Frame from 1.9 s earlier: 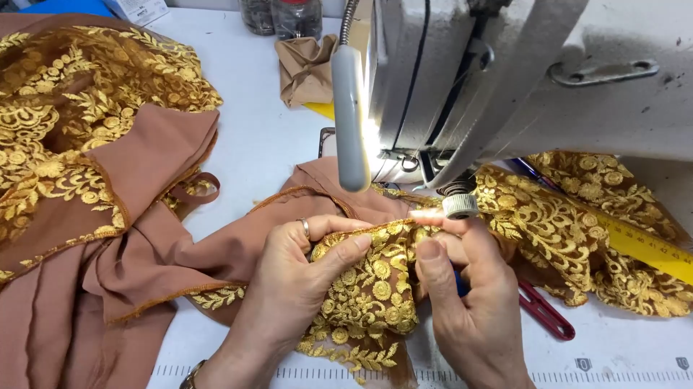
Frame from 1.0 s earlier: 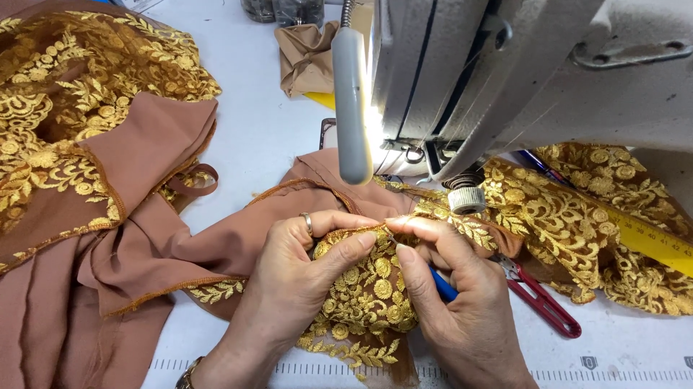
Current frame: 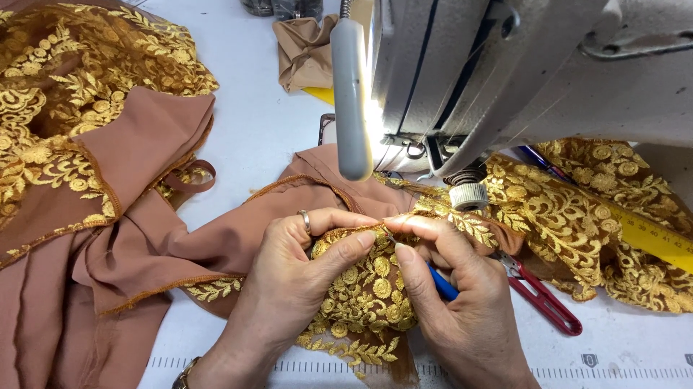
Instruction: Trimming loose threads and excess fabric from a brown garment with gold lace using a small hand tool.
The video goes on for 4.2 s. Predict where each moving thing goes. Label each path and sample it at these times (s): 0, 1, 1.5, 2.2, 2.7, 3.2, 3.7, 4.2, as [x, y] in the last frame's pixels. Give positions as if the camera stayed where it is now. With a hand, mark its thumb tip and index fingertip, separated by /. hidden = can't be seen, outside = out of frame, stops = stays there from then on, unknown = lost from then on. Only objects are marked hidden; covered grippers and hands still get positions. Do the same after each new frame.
blue-handled seam ripper: [440, 281] [439, 281] [435, 280] [448, 293] [442, 288] [437, 283] stops
left hand: [375, 236]/[390, 227] [378, 236]/[390, 229] [382, 242]/[388, 237] [383, 245]/[387, 245] [382, 241]/[380, 243] stops
right hand: [399, 251]/[385, 228] [399, 253]/[386, 231] [392, 253]/[389, 234] [402, 254]/[384, 235] [427, 236]/[402, 231] [395, 253]/[378, 230] [393, 256]/[380, 229] [392, 258]/[382, 231]

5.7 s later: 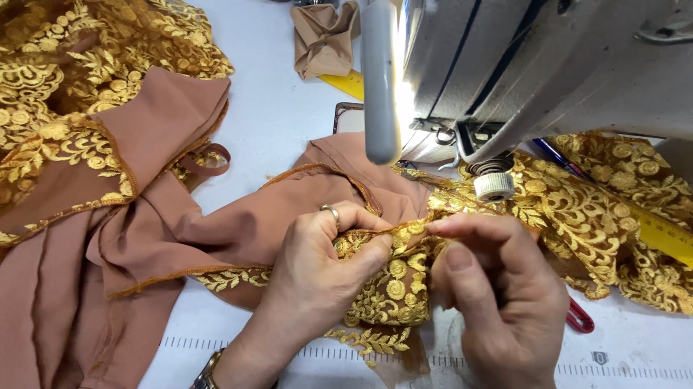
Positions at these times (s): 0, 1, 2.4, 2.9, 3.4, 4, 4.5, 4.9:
left hand: [386, 239]/[390, 243] [377, 225]/[391, 237] stops
right hand: [455, 249]/[437, 230] [410, 250]/[399, 226] [408, 250]/[397, 230] stops

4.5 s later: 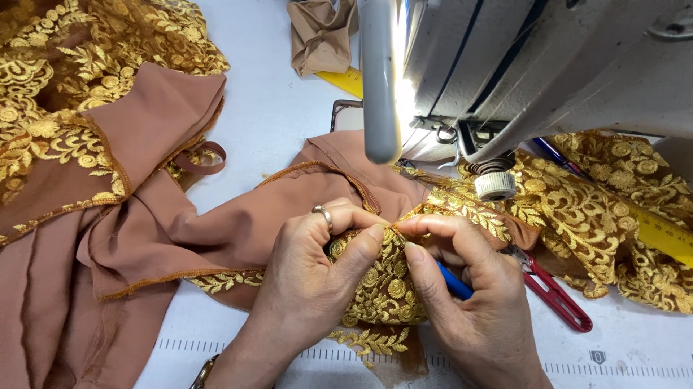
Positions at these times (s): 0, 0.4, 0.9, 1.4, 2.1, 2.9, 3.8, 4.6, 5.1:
blue-handled seam ripper: [453, 280] [451, 281] [451, 281] [445, 272] [436, 259] [445, 250] [455, 281] [446, 280] [445, 280]
left hand: [380, 228]/[390, 244] [378, 229]/[388, 247] [379, 231]/[389, 248] [384, 248]/[389, 247] [372, 231]/[398, 248] [395, 244]/[387, 250] [368, 216]/[374, 230] [366, 219]/[372, 234] [368, 219]/[371, 236]
right hand: [408, 252]/[399, 235] [407, 256]/[401, 233] [408, 257]/[399, 235] [430, 260]/[409, 243] [390, 250]/[393, 220] [414, 238]/[428, 253] [411, 242]/[391, 225] [403, 245]/[387, 226] [402, 246]/[390, 226]

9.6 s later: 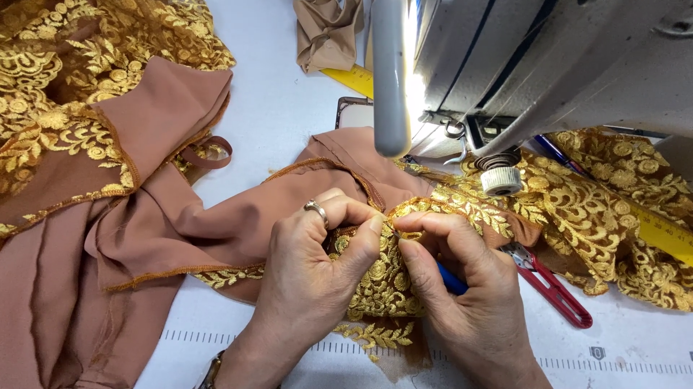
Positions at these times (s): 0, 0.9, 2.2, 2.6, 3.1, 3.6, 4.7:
blue-handled seam ripper: [450, 278] [456, 280] [464, 284] [462, 279] [461, 278] [459, 278] [455, 277]
right hand: [404, 248]/[396, 229] [412, 247]/[397, 224] [415, 245]/[393, 221] [416, 239]/[397, 216] [414, 241]/[397, 219] [412, 241]/[397, 219] [407, 245]/[396, 222]

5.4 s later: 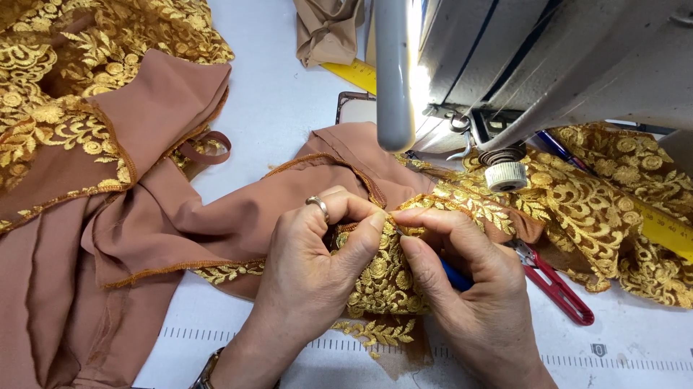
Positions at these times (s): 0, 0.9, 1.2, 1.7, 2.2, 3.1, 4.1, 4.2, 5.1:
blue-handled seam ripper: [456, 274] [456, 275] [456, 276] [456, 276] [456, 276] [455, 277] [457, 277] [461, 281] [454, 253]
left hand: [382, 214]/[381, 234] [382, 215]/[382, 235] [381, 216]/[380, 235] [382, 216]/[382, 236] [382, 215]/[381, 237] [382, 217]/[386, 237] [388, 235]/[395, 229] [387, 235]/[392, 230] [399, 237]/[397, 238]

